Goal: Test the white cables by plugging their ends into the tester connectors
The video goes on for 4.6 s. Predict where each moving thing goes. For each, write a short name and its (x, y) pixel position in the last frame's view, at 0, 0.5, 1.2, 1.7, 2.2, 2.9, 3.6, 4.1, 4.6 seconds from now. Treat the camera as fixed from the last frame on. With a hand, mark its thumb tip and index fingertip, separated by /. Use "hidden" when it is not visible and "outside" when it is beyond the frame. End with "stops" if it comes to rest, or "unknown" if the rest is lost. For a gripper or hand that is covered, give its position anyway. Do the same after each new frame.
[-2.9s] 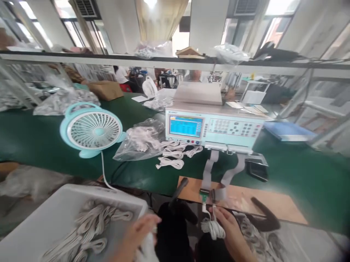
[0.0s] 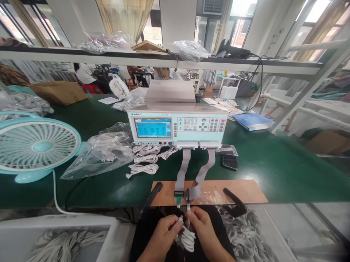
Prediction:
coiled white cable: (188, 239) (183, 231) (183, 229) (184, 226) (187, 234) hidden hidden hidden hidden
coiled white cable: hidden hidden hidden hidden hidden (195, 257) (197, 258) outside (189, 258)
left hand: (183, 219)/(183, 232) (180, 211)/(179, 224) (181, 211)/(183, 218) (183, 207)/(181, 219) (185, 214)/(185, 225) (193, 226)/(193, 236) (197, 241)/(195, 238) (193, 241)/(191, 249) (190, 229)/(188, 238)
right hand: (187, 210)/(188, 220) (187, 209)/(187, 218) (186, 209)/(184, 216) (187, 211)/(184, 216) (187, 220)/(191, 228) (195, 250)/(195, 253) (197, 244)/(196, 248) (193, 257)/(196, 249) (190, 249)/(190, 252)

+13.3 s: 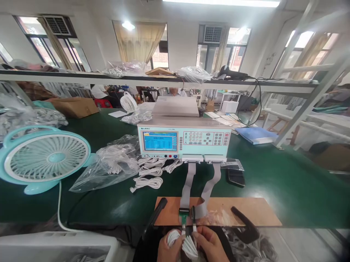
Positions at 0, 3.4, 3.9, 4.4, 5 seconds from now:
coiled white cable: (173, 237) outside outside (197, 261) (195, 260)
right hand: (194, 231)/(195, 239) outside/(207, 255) unknown

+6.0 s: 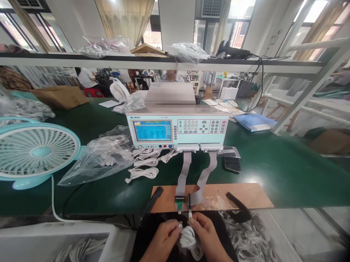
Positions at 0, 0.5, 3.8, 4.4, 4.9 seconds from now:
coiled white cable: hidden hidden (187, 229) outside outside
left hand: (182, 225)/(179, 243) (181, 217)/(180, 232) unknown
right hand: (190, 218)/(189, 226) (189, 217)/(187, 224) (198, 237)/(197, 245) outside outside

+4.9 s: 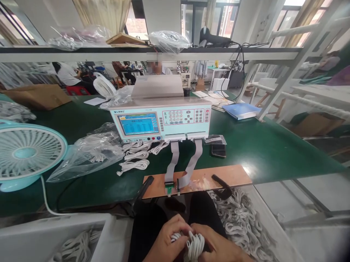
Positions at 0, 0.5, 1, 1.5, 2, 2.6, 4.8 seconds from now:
coiled white cable: (195, 245) (180, 250) (182, 216) (179, 213) stops
left hand: (191, 237)/(194, 239) (179, 225)/(178, 230) (177, 208)/(175, 206) (172, 203)/(174, 212) (171, 199)/(171, 210) (171, 198)/(173, 205) (174, 199)/(176, 203)
right hand: (200, 257)/(193, 247) (188, 239)/(180, 241) (183, 204)/(185, 210) (177, 199)/(179, 205) (177, 197)/(178, 203) (176, 197)/(175, 200) (176, 199)/(178, 205)

